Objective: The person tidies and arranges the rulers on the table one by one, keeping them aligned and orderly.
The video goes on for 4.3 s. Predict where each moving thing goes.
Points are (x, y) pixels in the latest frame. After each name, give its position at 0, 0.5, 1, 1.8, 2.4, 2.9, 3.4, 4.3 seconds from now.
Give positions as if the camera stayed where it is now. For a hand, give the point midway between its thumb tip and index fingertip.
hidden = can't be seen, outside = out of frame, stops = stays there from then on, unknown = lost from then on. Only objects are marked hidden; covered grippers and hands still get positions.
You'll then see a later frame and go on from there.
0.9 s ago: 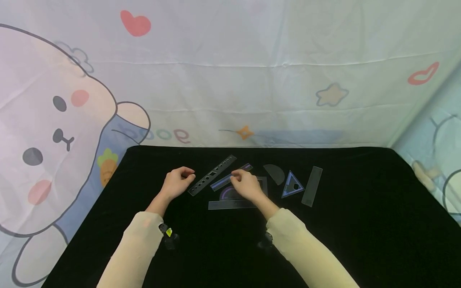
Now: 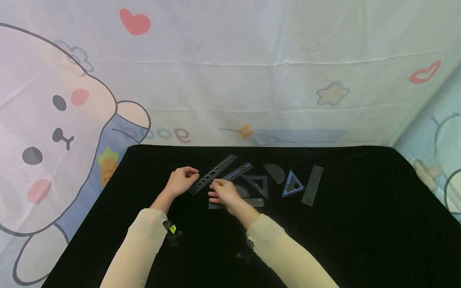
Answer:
clear stencil ruler with cut-out shapes: (213, 174) (213, 175) (211, 175) (205, 175) (201, 180) (200, 191) (194, 196) (178, 207)
left hand: (199, 171) (200, 173) (201, 175) (199, 180) (196, 187) (194, 199) (188, 199) (177, 202)
right hand: (213, 178) (212, 179) (211, 179) (210, 178) (207, 179) (205, 184) (199, 188) (184, 199)

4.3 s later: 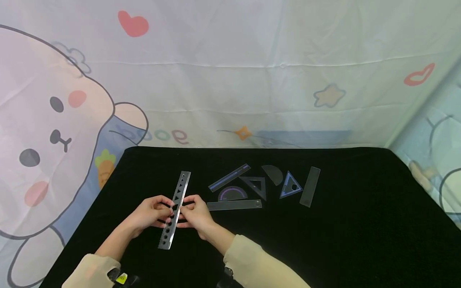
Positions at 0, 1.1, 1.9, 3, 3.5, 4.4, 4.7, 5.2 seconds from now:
clear stencil ruler with cut-out shapes: (176, 209) (155, 210) (149, 211) stops
left hand: (175, 203) (156, 205) (149, 205) (151, 199) (165, 195) (194, 195) (202, 196) (205, 196)
right hand: (182, 200) (163, 204) (156, 206) (162, 210) (180, 205) (213, 194) (227, 190) (246, 189)

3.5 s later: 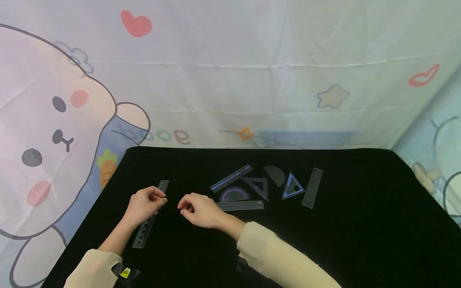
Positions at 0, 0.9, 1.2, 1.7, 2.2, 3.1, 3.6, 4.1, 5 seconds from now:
left hand: (167, 195) (196, 195) (204, 196) (207, 197) (208, 197) (208, 196) (206, 195) (204, 195) (212, 205)
right hand: (182, 206) (215, 195) (229, 191) (248, 189) (257, 193) (258, 194) (253, 192) (249, 191) (247, 185)

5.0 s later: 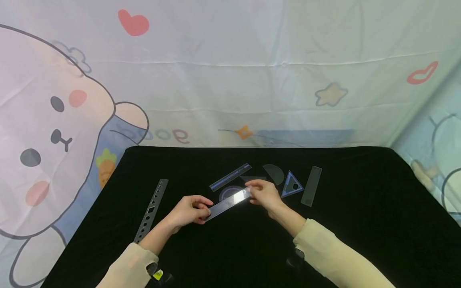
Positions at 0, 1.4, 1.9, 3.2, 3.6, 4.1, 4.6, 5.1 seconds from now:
plain clear straight ruler: (226, 205) (219, 206) (215, 210) (192, 214) (186, 214) (177, 215) (170, 216) (164, 219)
left hand: (211, 204) (212, 211) (209, 215) (189, 213) (184, 214) (176, 215) (169, 216) (164, 217)
right hand: (245, 184) (230, 182) (224, 186) (202, 189) (197, 190) (188, 193) (181, 194) (175, 197)

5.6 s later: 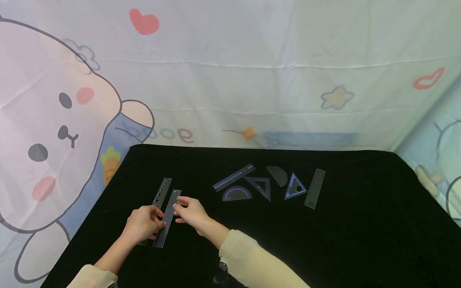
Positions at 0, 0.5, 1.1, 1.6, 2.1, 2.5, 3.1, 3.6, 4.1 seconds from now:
plain clear straight ruler: (168, 218) (168, 218) (167, 219) (174, 197) stops
left hand: (167, 217) (167, 217) (166, 216) (167, 211) (178, 199) (193, 190) (205, 179) (216, 173) (224, 171)
right hand: (177, 199) (176, 199) (175, 200) (178, 196) (199, 183) (216, 175) (233, 170) (238, 171) (237, 169)

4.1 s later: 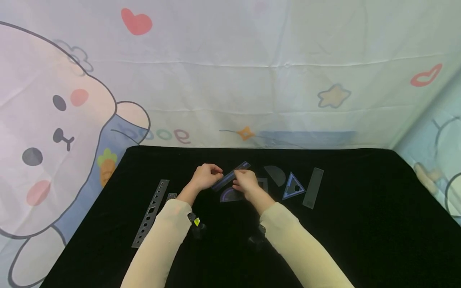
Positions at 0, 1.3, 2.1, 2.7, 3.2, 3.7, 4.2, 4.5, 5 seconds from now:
clear ruler with blue stripe: (230, 176) (227, 175) (224, 177) (223, 184) (218, 192) (209, 203) (197, 213) (192, 216) (186, 219)
left hand: (221, 171) (223, 175) (220, 176) (220, 184) (215, 192) (206, 195) (197, 202) (193, 204) (187, 207)
right hand: (235, 169) (231, 169) (228, 170) (226, 172) (222, 179) (213, 188) (202, 197) (198, 200) (192, 203)

